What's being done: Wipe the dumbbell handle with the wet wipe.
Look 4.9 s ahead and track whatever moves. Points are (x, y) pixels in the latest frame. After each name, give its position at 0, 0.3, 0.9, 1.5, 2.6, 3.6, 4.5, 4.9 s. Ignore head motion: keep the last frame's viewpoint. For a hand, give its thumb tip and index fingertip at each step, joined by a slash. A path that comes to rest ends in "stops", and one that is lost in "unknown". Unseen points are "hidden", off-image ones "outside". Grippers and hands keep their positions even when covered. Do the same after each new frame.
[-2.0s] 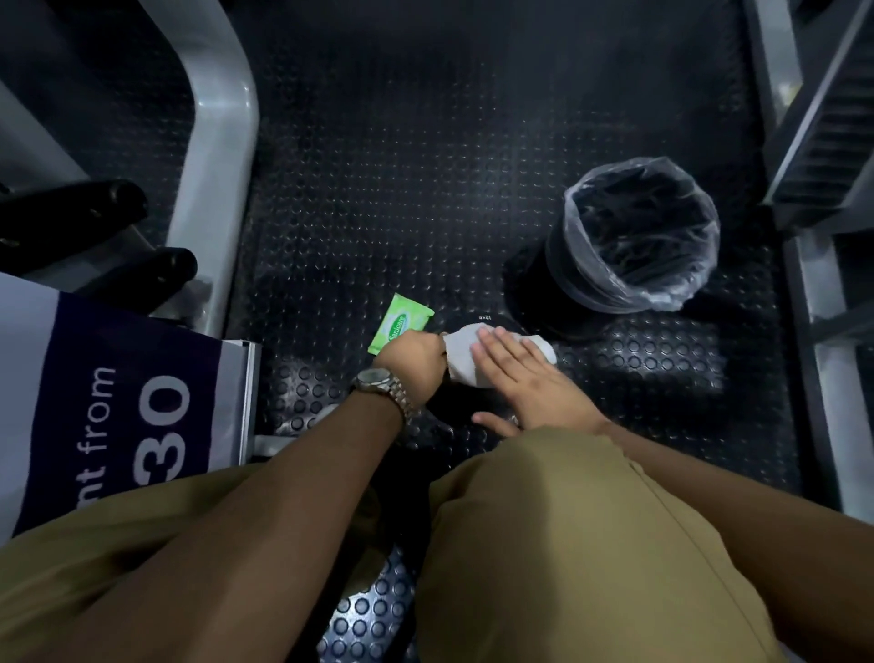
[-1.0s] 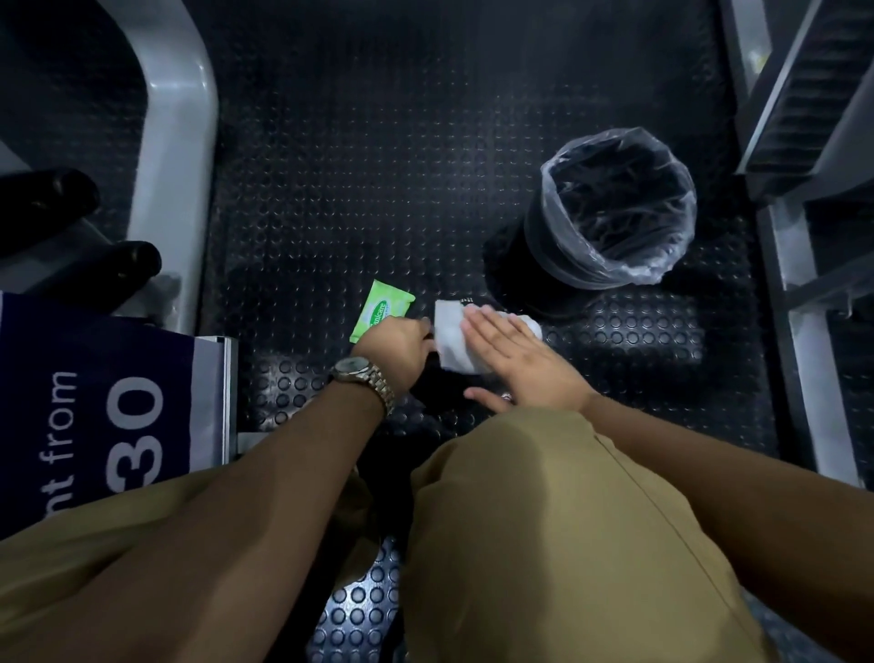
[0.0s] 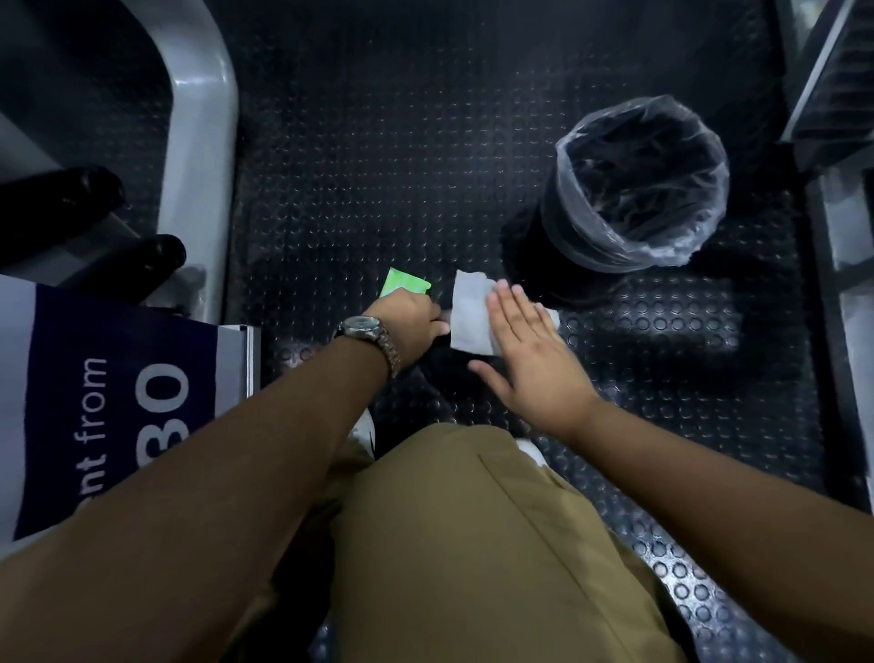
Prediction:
white wet wipe: (486, 316) (481, 322) (488, 312) (469, 314) (465, 316) (476, 321) (477, 315) (449, 306)
right hand: (475, 361)/(497, 296) (458, 383)/(469, 313) (482, 354)/(497, 291) (450, 342)/(470, 287) (437, 360)/(449, 297) (448, 379)/(461, 309) (449, 368)/(458, 308) (439, 313)/(454, 316)

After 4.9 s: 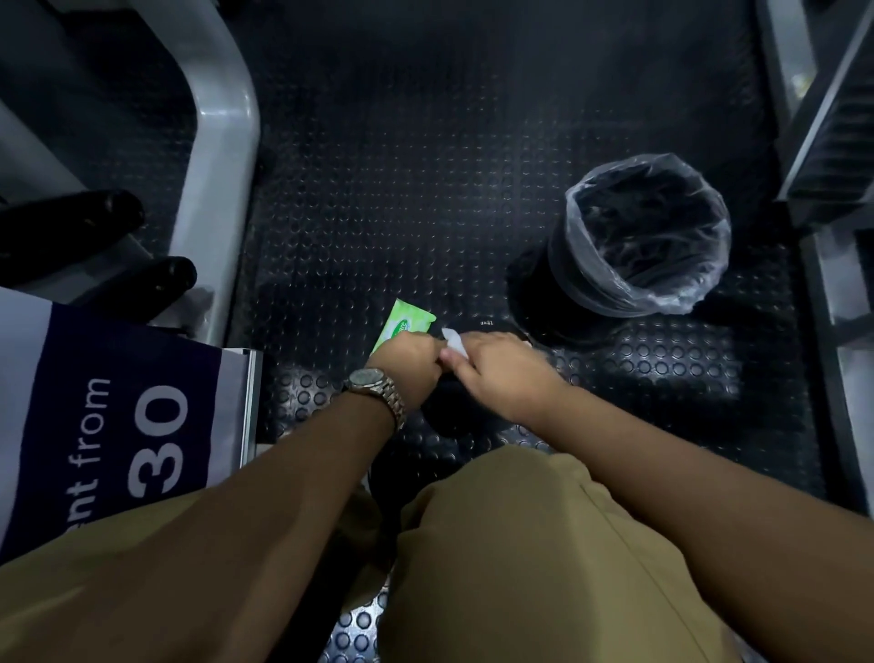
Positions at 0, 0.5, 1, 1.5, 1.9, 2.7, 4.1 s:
white wet wipe: (457, 343) (453, 339) (486, 355) (490, 357) (493, 357) (489, 363) (483, 357)
left hand: (436, 356)/(439, 355) (448, 357)/(440, 357) (449, 356)/(439, 357) (458, 344)/(448, 337) (448, 356)/(439, 355) (449, 353)/(441, 349) (444, 353)/(436, 347)
right hand: (448, 350)/(462, 353) (452, 336)/(472, 368) (459, 321)/(481, 352) (457, 313)/(473, 341) (471, 314)/(483, 343) (451, 318)/(466, 347) (460, 319)/(482, 348)

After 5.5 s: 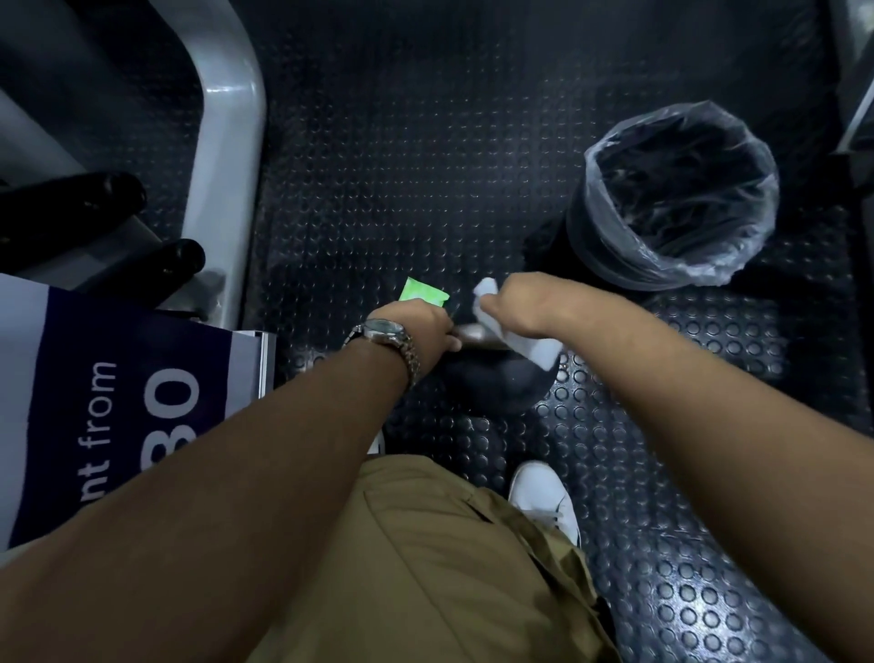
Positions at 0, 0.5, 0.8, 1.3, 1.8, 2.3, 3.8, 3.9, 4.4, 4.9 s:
white wet wipe: (516, 336) (513, 313) (515, 393) (488, 332) (512, 335) (517, 334) (509, 338) (514, 335) (474, 335) (478, 336)
left hand: (457, 337)/(441, 337) (457, 336)/(438, 334) (455, 340)/(450, 329) (444, 342)/(451, 337) (449, 341)/(448, 336) (453, 338)/(450, 335) (453, 338)/(447, 333) (454, 337)/(448, 334) (438, 337)/(436, 337) (441, 349)/(440, 339)
right hand: (487, 297)/(509, 317) (542, 284)/(528, 310) (557, 377)/(525, 377) (563, 272)/(500, 299) (593, 274)/(531, 284) (595, 274)/(535, 297) (581, 280)/(514, 310) (573, 269)/(513, 306) (522, 269)/(463, 308) (543, 270)/(471, 315)

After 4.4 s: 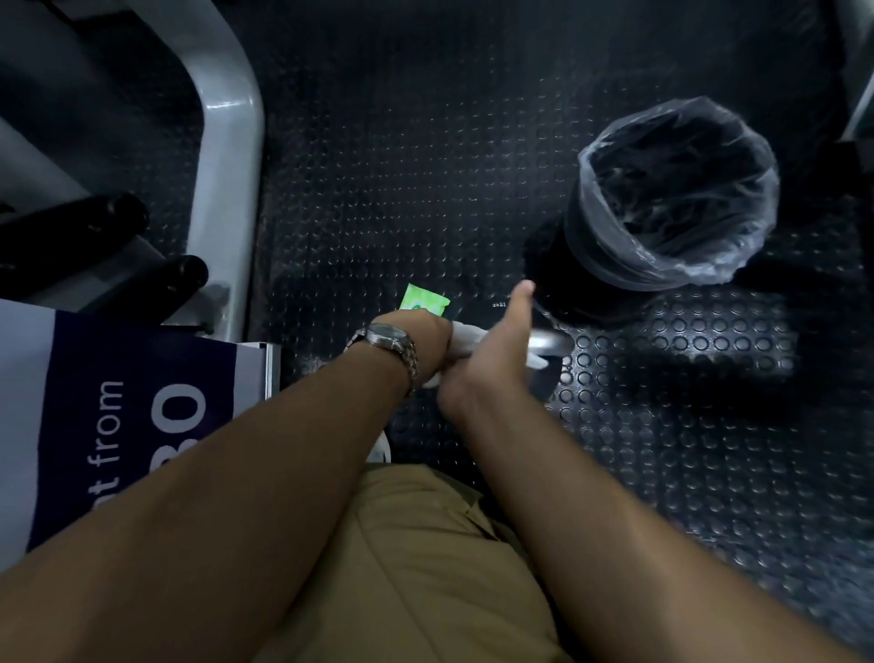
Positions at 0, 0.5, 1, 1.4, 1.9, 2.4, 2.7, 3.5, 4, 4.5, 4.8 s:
white wet wipe: (470, 344) (474, 345) (507, 345) (493, 346) (499, 348) (488, 351) (513, 354) (504, 339) (517, 336) (498, 333) (510, 339)
left hand: (436, 346)/(435, 346) (439, 358)/(439, 347) (451, 344)/(446, 343) (448, 348)/(447, 343) (453, 349)/(448, 345) (445, 350)/(448, 347) (453, 343)/(446, 343) (447, 348)/(435, 347) stops
right hand: (515, 277)/(459, 317) (537, 277)/(467, 324) (580, 270)/(509, 308) (567, 274)/(487, 313) (566, 287)/(498, 316) (544, 290)/(466, 318) (585, 299)/(520, 317) (587, 322)/(506, 313) (606, 325)/(526, 309) (587, 324)/(509, 309) (603, 320)/(517, 314)

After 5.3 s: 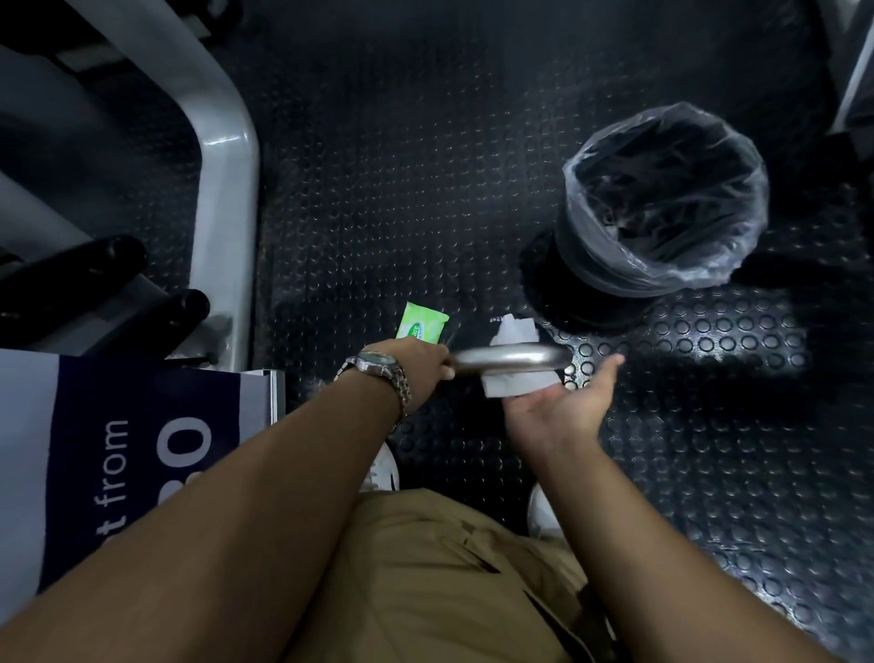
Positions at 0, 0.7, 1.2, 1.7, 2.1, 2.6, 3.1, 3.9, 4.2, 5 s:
white wet wipe: (518, 357) (484, 361) (513, 357) (518, 354) (518, 357) (483, 366) (528, 400) (631, 349) (651, 365) (552, 348)
left hand: (442, 364)/(436, 365) (446, 364)/(437, 366) (442, 363)/(434, 363) (444, 367)/(437, 364) (449, 364)/(438, 364) (450, 367)/(431, 364) (427, 384)/(442, 350) (528, 403)/(496, 354) (521, 385)/(500, 338) (516, 365)/(513, 359)
right hand: (609, 340)/(524, 332) (583, 329)/(489, 336) (610, 339)/(513, 339) (614, 332)/(523, 328) (611, 326)/(523, 329) (547, 326)/(481, 343) (550, 394)/(530, 385) (654, 373)/(645, 361) (694, 372)/(683, 375) (551, 310)/(535, 334)

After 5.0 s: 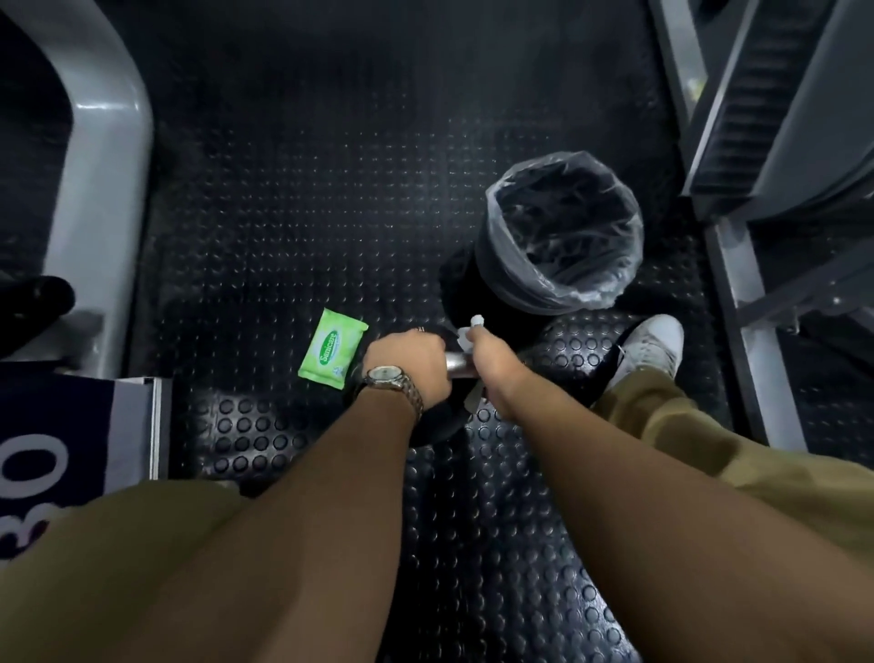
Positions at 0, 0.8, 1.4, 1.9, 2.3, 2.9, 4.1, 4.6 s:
white wet wipe: (471, 358) (472, 358) (473, 366) (472, 365) (485, 362) (474, 359) (483, 357) (487, 349)
right hand: (472, 322)/(455, 345) (474, 296)/(451, 339) (466, 303)/(447, 347) (469, 310)/(452, 345) (430, 300)/(448, 343) (421, 304)/(451, 347) (435, 300)/(458, 331) (439, 302)/(465, 340)

